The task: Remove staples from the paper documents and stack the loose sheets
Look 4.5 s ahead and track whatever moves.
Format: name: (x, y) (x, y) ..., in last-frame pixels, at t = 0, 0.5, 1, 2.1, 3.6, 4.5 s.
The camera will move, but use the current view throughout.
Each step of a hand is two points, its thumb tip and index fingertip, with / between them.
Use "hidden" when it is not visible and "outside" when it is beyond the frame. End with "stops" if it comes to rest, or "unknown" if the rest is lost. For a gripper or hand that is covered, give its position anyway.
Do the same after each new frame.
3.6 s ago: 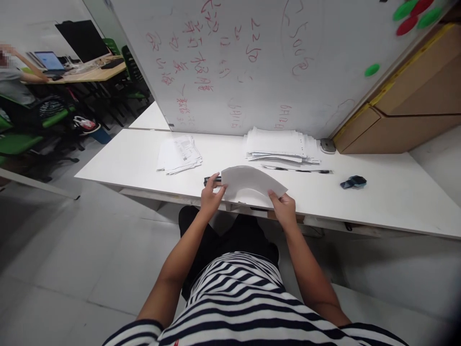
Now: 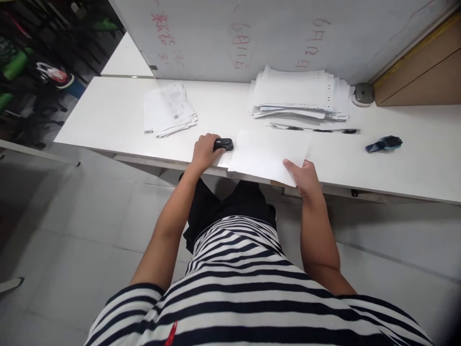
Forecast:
left hand: (223, 150)/(221, 140) (227, 151)/(224, 142) (227, 150)/(224, 141) (234, 124)/(231, 121) (218, 142)/(213, 136) (221, 144)/(217, 139)
right hand: (284, 159)/(285, 159) (282, 160)/(283, 160) (282, 159)/(284, 160) (279, 159)/(281, 160) (296, 155)/(297, 155) (289, 156)/(291, 156)

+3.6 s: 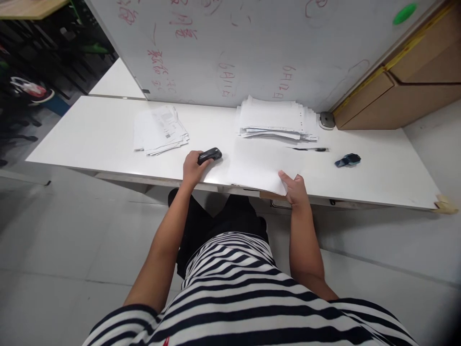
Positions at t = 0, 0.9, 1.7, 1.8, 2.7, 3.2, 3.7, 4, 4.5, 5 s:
black stapler: (209, 156) (211, 157) (208, 157) (208, 158) (201, 161) stops
set of white paper sheets: (259, 166) (260, 171) (274, 106) (271, 115) stops
set of printed paper forms: hidden hidden hidden hidden hidden (155, 124) (160, 127) (163, 126) (162, 126) (229, 143)
left hand: (210, 160)/(205, 155) (213, 162)/(209, 157) (212, 161)/(207, 156) (212, 161)/(207, 157) (172, 131)/(172, 132) (161, 143)/(157, 137) (162, 146)/(160, 140) (174, 145)/(167, 139) (162, 134)/(164, 139) (212, 152)/(208, 150)
right hand: (280, 171)/(282, 171) (275, 172)/(277, 171) (287, 103)/(295, 103) (285, 104)/(300, 97) (258, 164)/(263, 154) stops

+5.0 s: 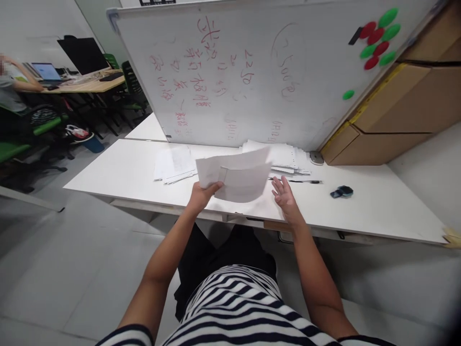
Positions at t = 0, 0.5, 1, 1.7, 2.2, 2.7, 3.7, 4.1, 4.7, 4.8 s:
set of printed paper forms: (234, 176) (253, 190) (251, 193) (249, 197) (246, 198) (210, 203) (227, 217) (245, 203) (247, 196) (248, 197)
single white paper sheet: hidden hidden hidden hidden hidden (272, 180) (175, 164) (182, 163) stops
left hand: (221, 183)/(217, 180) (230, 199)/(228, 196) (231, 201)/(230, 199) (227, 200)/(226, 202) (222, 202)/(222, 203) (198, 214)/(199, 213) (217, 223)/(216, 220) (226, 210)/(227, 207) (227, 198)/(225, 191) (227, 196)/(226, 189)
right hand: (275, 191)/(279, 176) (275, 194)/(274, 191) (272, 196)/(275, 204) (283, 195)/(290, 209) (285, 193)/(290, 209) (286, 165)/(286, 165) (188, 169)/(196, 160) (273, 201)/(277, 186) (267, 196)/(270, 190) (263, 196)/(264, 189)

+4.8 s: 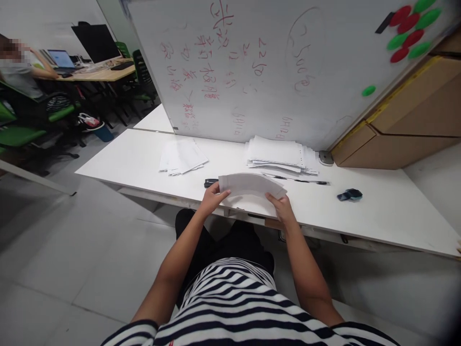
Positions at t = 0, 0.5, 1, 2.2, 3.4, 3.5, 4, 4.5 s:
black stapler: (212, 183) (212, 183) (212, 183) (219, 187) stops
set of printed paper forms: (251, 193) (253, 192) (255, 197) (245, 203) (244, 204) (244, 206) (265, 202) (267, 200)
left hand: (230, 191)/(229, 184) (235, 188)/(235, 187) (238, 197)/(240, 196) (221, 189)/(219, 182) (220, 176)/(220, 179) (219, 177)/(217, 184) stops
right hand: (267, 194)/(268, 187) (263, 193)/(263, 188) (265, 198)/(265, 197) (257, 206)/(258, 205) (258, 215)/(258, 210) (260, 214)/(259, 210) (283, 213)/(283, 209) (282, 212)/(283, 208)

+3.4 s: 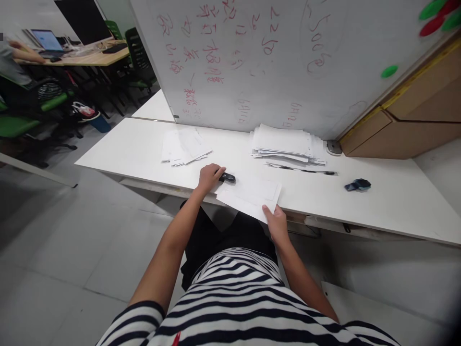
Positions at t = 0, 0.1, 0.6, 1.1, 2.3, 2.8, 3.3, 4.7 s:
black stapler: (225, 178) (224, 179) (223, 177) (225, 176) (218, 175) (221, 175) (220, 175) (228, 163)
set of printed paper forms: (249, 195) (249, 197) (271, 192) (273, 191) (282, 150) (285, 142) (282, 145) (282, 140)
left hand: (225, 167)/(224, 170) (223, 168)/(221, 175) (222, 167)/(217, 176) (221, 167)/(218, 176) (220, 166)/(216, 176) (219, 165)/(215, 176) (219, 165)/(215, 175) (218, 167)/(218, 174)
right hand: (264, 205)/(263, 201) (266, 205)/(265, 200) (291, 204)/(290, 200) (290, 202)/(290, 198) (283, 167)/(294, 156) (293, 155)/(292, 149) (286, 162)/(281, 154) (269, 183)/(275, 172)

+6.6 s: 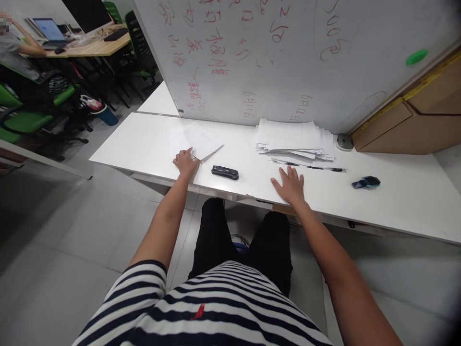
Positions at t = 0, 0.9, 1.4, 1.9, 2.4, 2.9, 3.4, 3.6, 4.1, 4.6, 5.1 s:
set of plain white sheets: (202, 144) (209, 132) (292, 161) (293, 177) (281, 186) (274, 183) (273, 183) (271, 185) (272, 194) (266, 189) (271, 188)
left hand: (197, 158)/(192, 149) (209, 153)/(209, 157) (259, 184)/(252, 193) (253, 176)/(235, 155) (257, 182)/(248, 165) (251, 179)/(242, 162) (255, 180)/(248, 166) (256, 185)/(254, 181) (253, 187)/(254, 182) (253, 186)/(252, 185) (247, 184)/(247, 180)

